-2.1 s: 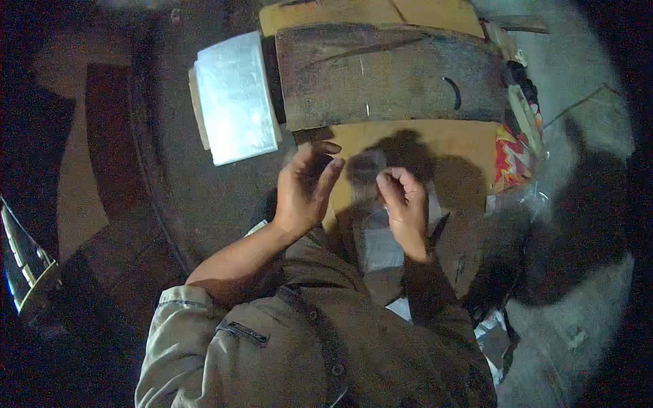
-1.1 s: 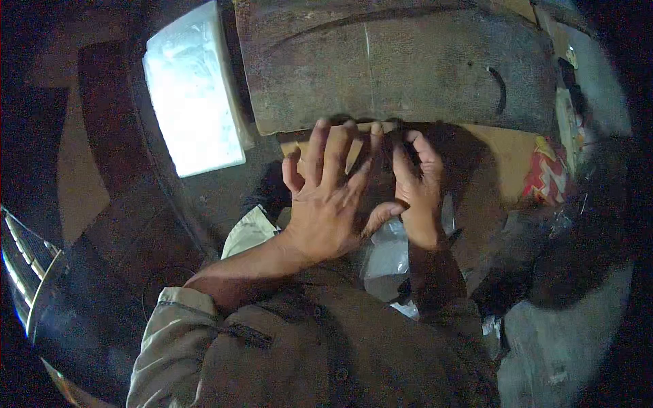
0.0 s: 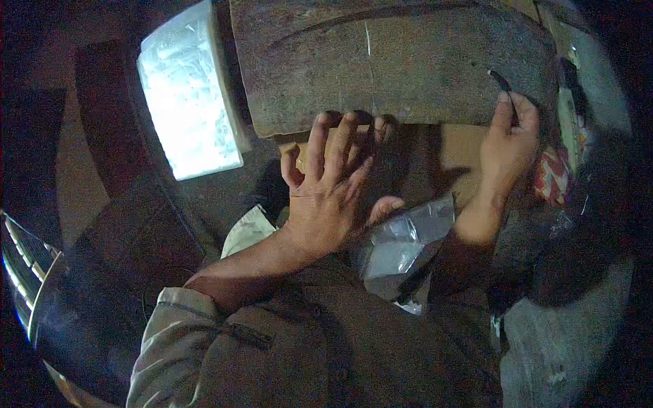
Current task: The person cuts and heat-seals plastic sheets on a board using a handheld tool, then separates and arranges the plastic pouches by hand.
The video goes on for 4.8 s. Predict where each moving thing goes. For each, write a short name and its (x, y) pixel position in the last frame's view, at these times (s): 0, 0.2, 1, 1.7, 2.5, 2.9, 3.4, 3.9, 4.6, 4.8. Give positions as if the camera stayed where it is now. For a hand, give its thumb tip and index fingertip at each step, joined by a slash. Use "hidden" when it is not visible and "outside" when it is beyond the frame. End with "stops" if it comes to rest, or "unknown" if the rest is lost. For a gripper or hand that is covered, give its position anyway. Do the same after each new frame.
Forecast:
curved black sealing stick: (507, 91) (476, 94) (397, 109) (501, 104) stops
large clear plastic sheet: (380, 100) (380, 100) (380, 100) (380, 100) (366, 139) (325, 260) (244, 374) (236, 392) outside outside
left hand: (396, 204)/(373, 141) (395, 202)/(375, 140) (394, 201)/(378, 136) (390, 204)/(391, 155) (319, 225)/(331, 190) (232, 306)/(318, 263) (187, 401)/(245, 376) outside/(247, 397) outside outside
right hand: (503, 93)/(510, 94) (481, 108)/(486, 106) (411, 120)/(416, 112) (499, 122)/(510, 121) (394, 189)/(394, 168) (353, 308)/(339, 302) outside/(361, 407) outside outside outside

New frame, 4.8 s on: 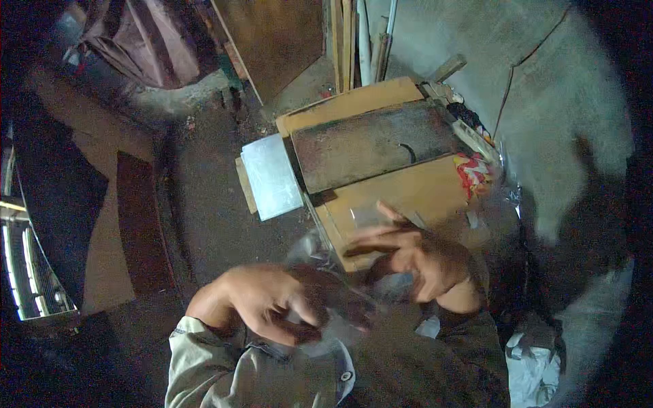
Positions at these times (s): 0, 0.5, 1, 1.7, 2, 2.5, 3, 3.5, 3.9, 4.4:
large clear plastic sheet: (342, 267) (322, 164) (345, 167) (347, 170) (345, 170) (346, 166) (347, 168) (350, 170) stops
left hand: (313, 344)/(308, 333) (240, 145)/(235, 140) (339, 205)/(331, 174) (342, 200)/(333, 167) (338, 179)/(327, 148) (337, 183)/(327, 152) (342, 202)/(332, 166) (346, 203)/(332, 168) (346, 230)/(345, 198) (354, 254)/(353, 239)
right hand: (392, 300)/(370, 271) (380, 176)/(381, 180) (369, 139)/(376, 132) (351, 148)/(356, 127) (349, 156)/(352, 133) (347, 131)/(351, 111) (359, 163)/(355, 144) (360, 184)/(359, 163) (376, 201)/(383, 190) (377, 219)/(383, 217)

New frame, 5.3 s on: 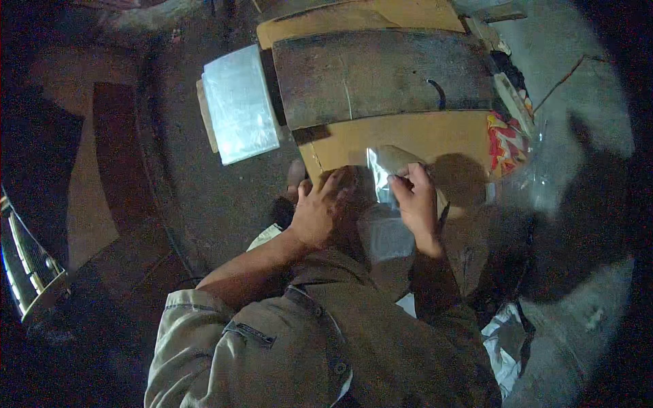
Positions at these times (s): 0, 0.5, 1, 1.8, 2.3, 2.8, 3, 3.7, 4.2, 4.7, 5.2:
small clear plastic piece: (386, 171) (367, 190) (363, 184) (353, 196) (349, 189) (348, 190) (348, 192) (351, 184) (355, 173) (350, 175) (349, 154)
left hand: (346, 214)/(350, 187) (359, 192)/(360, 194) (351, 192)/(352, 192) (339, 185)/(338, 189) (335, 180)/(338, 186) (335, 181)/(340, 186) (337, 184)/(343, 185) (330, 176)/(336, 178) (320, 173)/(324, 178) (334, 170)/(337, 170) (333, 164)/(324, 148)
right hand: (391, 182)/(399, 177) (377, 201)/(382, 179) (371, 200)/(372, 196) (365, 189)/(362, 190) (366, 189)/(368, 189) (362, 193)/(365, 190) (358, 193)/(359, 192) (362, 189)/(364, 188) (375, 180)/(380, 175) (367, 182)/(365, 176) (364, 141)/(363, 142)

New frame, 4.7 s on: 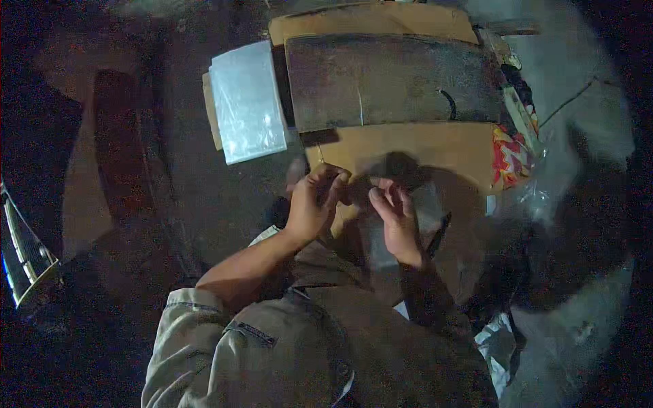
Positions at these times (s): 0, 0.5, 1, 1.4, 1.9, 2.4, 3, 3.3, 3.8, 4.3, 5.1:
curved black sealing stick: (451, 102) (451, 102) (451, 102) (451, 102) (452, 105) (434, 107) (376, 120) (378, 119) (453, 97) stops
large clear plastic sheet: (367, 115) (367, 115) (367, 115) (367, 115) (367, 115) (367, 115) (367, 115) (367, 115) (367, 115) (367, 115) (353, 160)
small clear plastic piece: (359, 184) (358, 163) (373, 149) (370, 137) hidden hidden hidden hidden hidden hidden hidden
left hand: (343, 178)/(346, 177) (341, 170)/(334, 154) (387, 183)/(371, 137) (390, 175)/(370, 130) (387, 174)/(371, 130) (388, 173)/(372, 129) (386, 173)/(370, 129) (386, 174)/(371, 129) (386, 169)/(377, 128) (361, 215)/(358, 178) (313, 170)/(337, 169)
right hand: (375, 191)/(374, 184) (374, 149)/(373, 150) (380, 159)/(379, 148) (382, 145)/(384, 143) (446, 109)/(458, 107) (435, 115)/(439, 114) (387, 126)/(390, 121) (389, 124)/(392, 121) (447, 99)/(453, 100) (391, 144)/(391, 141) (356, 221)/(352, 217)

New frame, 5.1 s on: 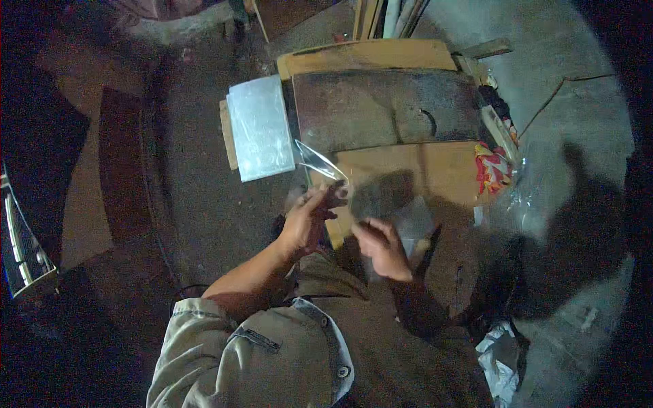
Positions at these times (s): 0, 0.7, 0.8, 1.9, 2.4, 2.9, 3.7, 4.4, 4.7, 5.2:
large clear plastic sheet: (352, 178) (375, 251) (383, 251) (523, 211) stops
folded translucent plastic pouch: (388, 255) (388, 255) (388, 255) (388, 255) (390, 258) (398, 262) (422, 285) (415, 273) (413, 278) (411, 270)
clear plastic pouch: (411, 221) (411, 221) (411, 221) (411, 221) (411, 221) (411, 221) (411, 260) (410, 249) (407, 252) (404, 246)
left hand: (320, 183)/(339, 185) (361, 311)/(368, 289) (363, 320)/(374, 293) (340, 270)/(350, 254) (344, 273)/(351, 256) (355, 264)/(354, 255) (408, 274)/(423, 257) (403, 266)/(393, 265) (403, 260)/(395, 264) (397, 245)/(392, 251)
right hand: (357, 227)/(353, 225) (412, 263)/(412, 254) (443, 270)/(441, 263) (510, 252)/(509, 252) (417, 247)/(423, 241) (411, 262)/(419, 254) (413, 325)/(412, 312) (433, 285)/(427, 275) stops

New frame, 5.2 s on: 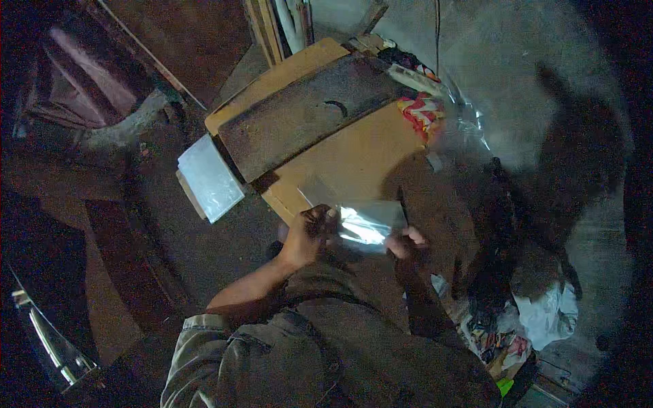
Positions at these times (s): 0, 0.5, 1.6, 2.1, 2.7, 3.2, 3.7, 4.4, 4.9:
folded translucent plastic pouch: (365, 231) (505, 214) hidden hidden hidden hidden hidden hidden hidden
clear plastic pouch: (367, 218) (353, 211) (316, 221) (264, 260) (224, 276) (213, 280) (243, 314) (248, 318) (249, 256)
left hand: (334, 213)/(338, 221) (329, 209)/(331, 213) (275, 257)/(284, 235) (205, 283)/(212, 285) (158, 305)/(167, 301) (189, 345)/(182, 341) (204, 358)/(195, 356) (221, 362)/(219, 362) (233, 367)/(223, 351)
right hand: (390, 237)/(389, 233) (506, 228)/(517, 223) (315, 241)/(313, 208) (240, 275)/(238, 267) (189, 309)/(192, 305) (180, 322)/(182, 309) (220, 341)/(207, 325) (218, 332)/(222, 328) (218, 266)/(217, 268)

